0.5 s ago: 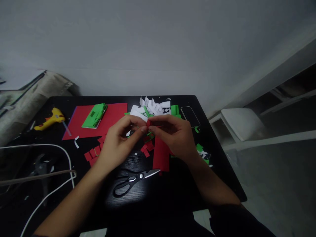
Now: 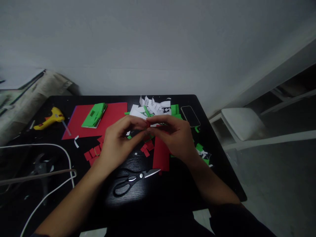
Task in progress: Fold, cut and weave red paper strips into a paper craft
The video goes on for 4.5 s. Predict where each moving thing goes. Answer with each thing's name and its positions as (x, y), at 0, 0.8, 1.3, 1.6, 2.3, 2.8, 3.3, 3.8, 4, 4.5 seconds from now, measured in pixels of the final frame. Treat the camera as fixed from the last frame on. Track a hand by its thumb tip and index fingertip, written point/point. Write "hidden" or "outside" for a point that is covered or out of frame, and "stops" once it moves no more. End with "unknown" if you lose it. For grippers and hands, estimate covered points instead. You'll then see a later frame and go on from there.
left hand: (149, 132)/(147, 127) (146, 129)/(143, 126) (141, 126)/(142, 127) (142, 126)/(142, 125) (138, 127)/(136, 123) (141, 128)/(138, 125) (144, 130)/(143, 129) (142, 127)/(139, 124) (144, 127)/(140, 125) (146, 129)/(141, 118)
right hand: (147, 129)/(147, 121) (149, 127)/(152, 120) (150, 125)/(152, 119) (150, 126)/(152, 119) (149, 126)/(149, 120) (152, 124)/(152, 115) (154, 122)/(156, 117) (150, 122)/(154, 120) (150, 125)/(149, 121) (147, 129)/(147, 123)

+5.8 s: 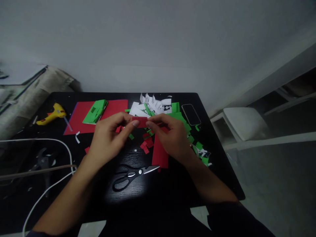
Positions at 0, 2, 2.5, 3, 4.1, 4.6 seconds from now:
long red paper strip: (160, 148) (160, 148) (160, 148) (160, 148) (161, 146) (155, 153)
right hand: (146, 122)/(146, 123) outside/(101, 232) outside/(127, 226) (137, 176)/(138, 180) (167, 144)/(168, 138) (164, 148)/(165, 142)

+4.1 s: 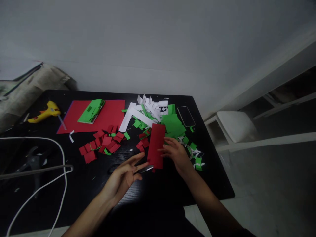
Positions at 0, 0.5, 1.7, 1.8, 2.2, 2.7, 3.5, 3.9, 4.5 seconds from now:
long red paper strip: (157, 145) (150, 151) (146, 143) (145, 143) (135, 140) (142, 144) (138, 126) (141, 128) (124, 138)
tiny red paper scrap: (154, 170) hidden (159, 165) (159, 165) (161, 162) (161, 154) stops
left hand: (138, 167)/(144, 156) (140, 168)/(145, 157) (134, 166)/(140, 154) (132, 165)/(138, 154) (123, 167)/(130, 154) (130, 151)/(131, 151) (125, 112)/(127, 118) (143, 125)/(141, 117) (145, 125)/(141, 123)
right hand: (162, 144)/(164, 138) (159, 148)/(160, 142) (153, 170)/(149, 164) (153, 170)/(150, 165) (157, 167)/(153, 163) (156, 130)/(149, 145) (143, 118)/(145, 112) (144, 117)/(143, 113) (149, 114)/(147, 102)

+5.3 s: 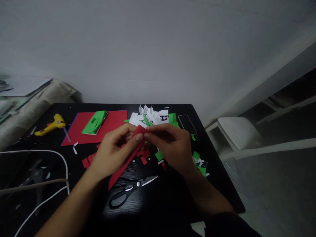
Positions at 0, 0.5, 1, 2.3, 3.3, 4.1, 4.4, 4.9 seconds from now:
long red paper strip: (127, 157) (126, 161) (123, 164) (121, 164) (120, 165) (124, 164) (131, 162) (132, 157)
left hand: (143, 136)/(143, 140) (143, 136)/(142, 138) (141, 137)/(139, 142) (141, 139)/(139, 144) (141, 141)/(138, 146) (142, 138)/(139, 142) (136, 133)/(138, 142) (135, 131)/(137, 136)
right hand: (144, 137)/(146, 130) (143, 138)/(145, 130) (142, 144)/(145, 134) (143, 145)/(141, 138) (143, 146)/(141, 141) (143, 141)/(145, 142) (144, 141)/(146, 143) (146, 138)/(148, 141)

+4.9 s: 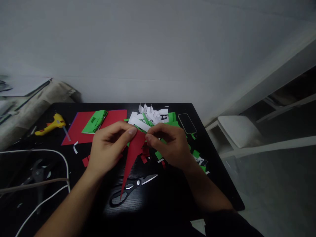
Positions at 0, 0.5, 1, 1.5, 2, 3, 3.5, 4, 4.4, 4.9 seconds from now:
long red paper strip: (132, 156) (132, 157) (143, 141) (132, 121) (137, 146) (156, 149) stops
left hand: (135, 129)/(136, 134) (141, 133)/(141, 136) (141, 138)/(138, 145) (101, 111)/(105, 116) (139, 139)/(136, 143) (141, 136)/(140, 140) (140, 138)/(142, 129) (141, 140)/(145, 133) (141, 140)/(145, 132) (141, 140)/(143, 131)
right hand: (145, 136)/(147, 140) (144, 137)/(147, 136) (169, 113)/(169, 116) (166, 121)/(169, 125) (139, 149)/(140, 128) (143, 135)/(144, 127) (144, 135)/(146, 128) (143, 140)/(146, 129) stops

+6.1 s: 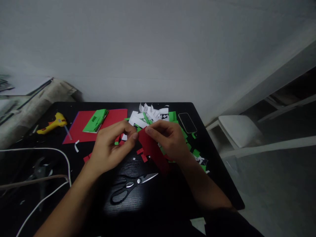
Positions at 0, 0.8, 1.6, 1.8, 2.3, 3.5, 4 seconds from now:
long red paper strip: (153, 150) (150, 152) (144, 186) (143, 190) (143, 191) (148, 198) (148, 195)
left hand: (137, 134)/(135, 140) (137, 130)/(137, 132) (114, 175)/(114, 180) (118, 191)/(114, 195) (139, 216)/(141, 195) (142, 221)/(147, 200) (143, 216)/(148, 193)
right hand: (145, 130)/(145, 133) (140, 134)/(139, 137) (166, 182)/(168, 189) (168, 182)/(166, 181) (155, 206)/(150, 190) (149, 224)/(145, 201) (147, 223)/(146, 197)

